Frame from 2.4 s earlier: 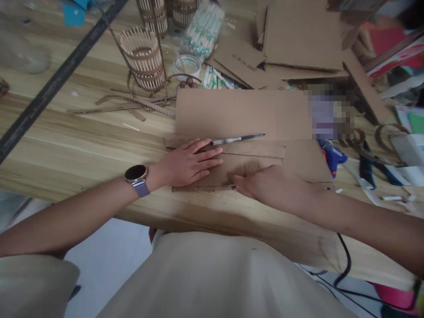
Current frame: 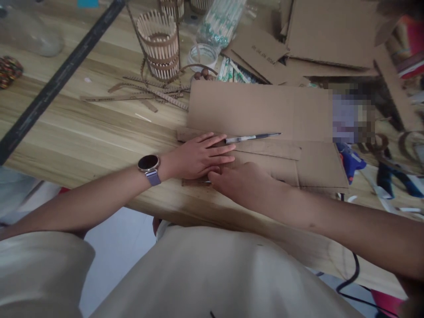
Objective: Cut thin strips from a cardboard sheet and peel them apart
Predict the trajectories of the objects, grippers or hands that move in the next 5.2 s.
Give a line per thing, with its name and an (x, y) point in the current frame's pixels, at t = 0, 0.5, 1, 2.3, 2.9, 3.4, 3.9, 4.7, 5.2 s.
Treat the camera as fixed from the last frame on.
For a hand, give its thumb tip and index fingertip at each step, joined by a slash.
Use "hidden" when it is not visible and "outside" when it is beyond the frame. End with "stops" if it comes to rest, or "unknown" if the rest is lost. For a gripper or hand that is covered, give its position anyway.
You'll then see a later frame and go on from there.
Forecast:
black and yellow utility knife: (237, 185) (233, 184) (269, 187) (228, 184) (227, 183) (230, 184) hidden hidden (231, 185)
right hand: (230, 178)/(219, 180) (227, 182)/(215, 181) (254, 182)/(247, 182) (219, 181)/(208, 176) (219, 180)/(210, 180) (222, 182)/(209, 180) (233, 181)/(225, 184) (215, 183)/(203, 180) (222, 183)/(210, 179)

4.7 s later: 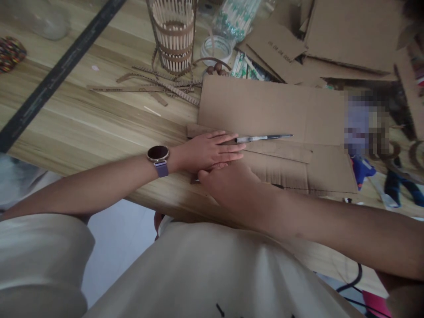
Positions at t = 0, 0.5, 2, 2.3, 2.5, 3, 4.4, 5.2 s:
black and yellow utility knife: hidden (241, 181) (246, 181) (235, 183) (240, 184) (250, 185) (335, 248) (335, 248)
right hand: (223, 182)/(210, 179) (230, 183)/(217, 178) (239, 179)/(224, 179) (229, 178)/(215, 175) unknown

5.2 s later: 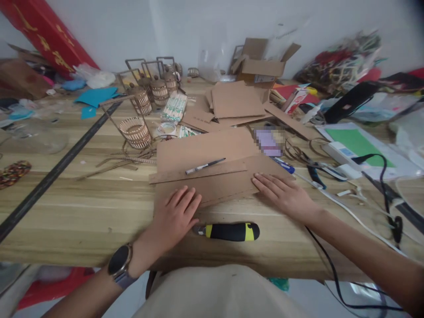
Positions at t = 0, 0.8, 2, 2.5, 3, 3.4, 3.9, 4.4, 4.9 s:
large brown cardboard sheet: (213, 168) (218, 166) (224, 171) (202, 164) (196, 172) stops
black and yellow utility knife: (229, 231) (229, 231) (229, 231) (220, 227) (266, 225) (288, 222) (309, 213) (303, 211) (302, 219)
left hand: (195, 212)/(199, 197) (182, 197)/(177, 181) (164, 201)/(194, 187) (172, 191)/(189, 183) (166, 198)/(180, 192) (174, 206)/(181, 195) (190, 203)/(190, 193) (232, 222)/(246, 201) (232, 212)/(245, 203)
right hand: (266, 190)/(250, 180) (276, 169)/(254, 164) (303, 201)/(290, 188) (231, 243)/(225, 219) (275, 243)/(263, 230) (294, 231)/(289, 240) (306, 227)/(302, 220) (303, 227)/(296, 210) (305, 235)/(293, 216)

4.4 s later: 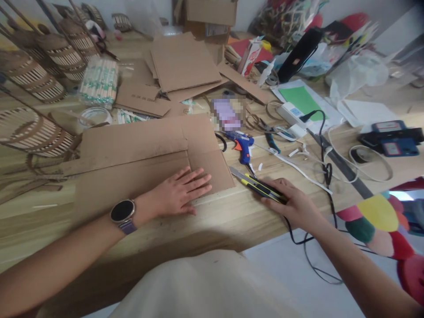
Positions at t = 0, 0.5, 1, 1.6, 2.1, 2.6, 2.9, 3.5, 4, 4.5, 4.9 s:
large brown cardboard sheet: (154, 166) (154, 166) (153, 162) (152, 160) (156, 159) (162, 163) stops
black and yellow utility knife: (260, 187) (260, 195) (258, 196) (250, 194) (241, 196) (245, 194) (235, 201) (227, 204) (233, 202) (223, 206) (216, 212)
left hand: (199, 214)/(210, 186) (198, 203)/(210, 188) (204, 195)/(216, 184) (210, 179)/(222, 173) (215, 177)/(227, 169) (172, 191)/(184, 174) (172, 190)/(184, 175) stops
right hand: (263, 197)/(256, 181) (264, 203)/(254, 188) (261, 204)/(252, 186) (249, 200)/(246, 183) (240, 201)/(238, 184) (244, 198)/(243, 179) (238, 205)/(234, 187) (231, 207)/(227, 188) (237, 205)/(229, 187) (228, 211)/(223, 192) (221, 214)/(217, 195)

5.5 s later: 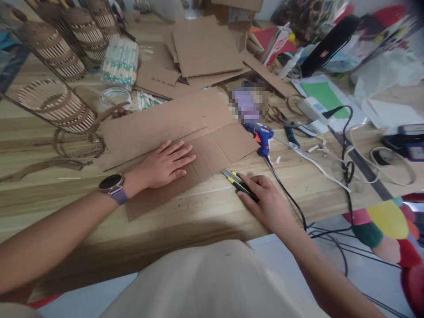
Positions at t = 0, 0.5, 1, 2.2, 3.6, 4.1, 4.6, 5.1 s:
black and yellow utility knife: (240, 185) (236, 188) (232, 186) (225, 190) (205, 206) (194, 210) (183, 216) (177, 220)
left hand: (186, 172)/(194, 158) (187, 171)/(194, 157) (190, 168)/(196, 154) (158, 181)/(171, 163) (161, 178)/(173, 163) stops
right hand: (240, 190)/(236, 174) (236, 194)/(230, 178) (231, 191)/(227, 174) (224, 195)/(221, 178) (209, 209)/(206, 190) (202, 215)/(195, 195) (194, 220)/(187, 200) (190, 222)/(180, 202)

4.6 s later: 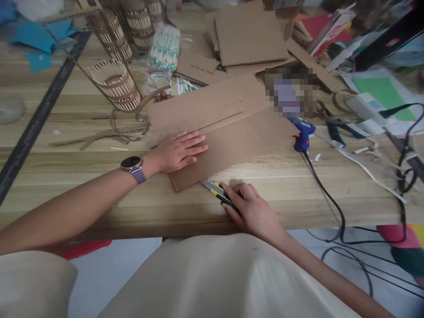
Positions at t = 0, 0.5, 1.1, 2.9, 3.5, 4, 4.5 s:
large brown cardboard sheet: (217, 126) (218, 127) (217, 127) (224, 112) (221, 111) (226, 105) (240, 94)
black and yellow utility knife: (221, 194) (215, 196) (203, 197) (221, 205) stops
thin cardboard strip: hidden hidden hidden (230, 164) (222, 169) (291, 109) (285, 96)
left hand: (196, 160)/(207, 148) (197, 159)/(208, 148) (197, 159)/(208, 148) (163, 126)/(152, 131) (166, 107)/(169, 111) (170, 106)/(163, 99) (266, 176)/(257, 179)
right hand: (225, 202)/(218, 183) (220, 203)/(211, 185) (210, 205)/(201, 189) (290, 145)/(278, 138) (269, 159)/(260, 158) (283, 122)/(276, 124) (266, 117)/(263, 116)

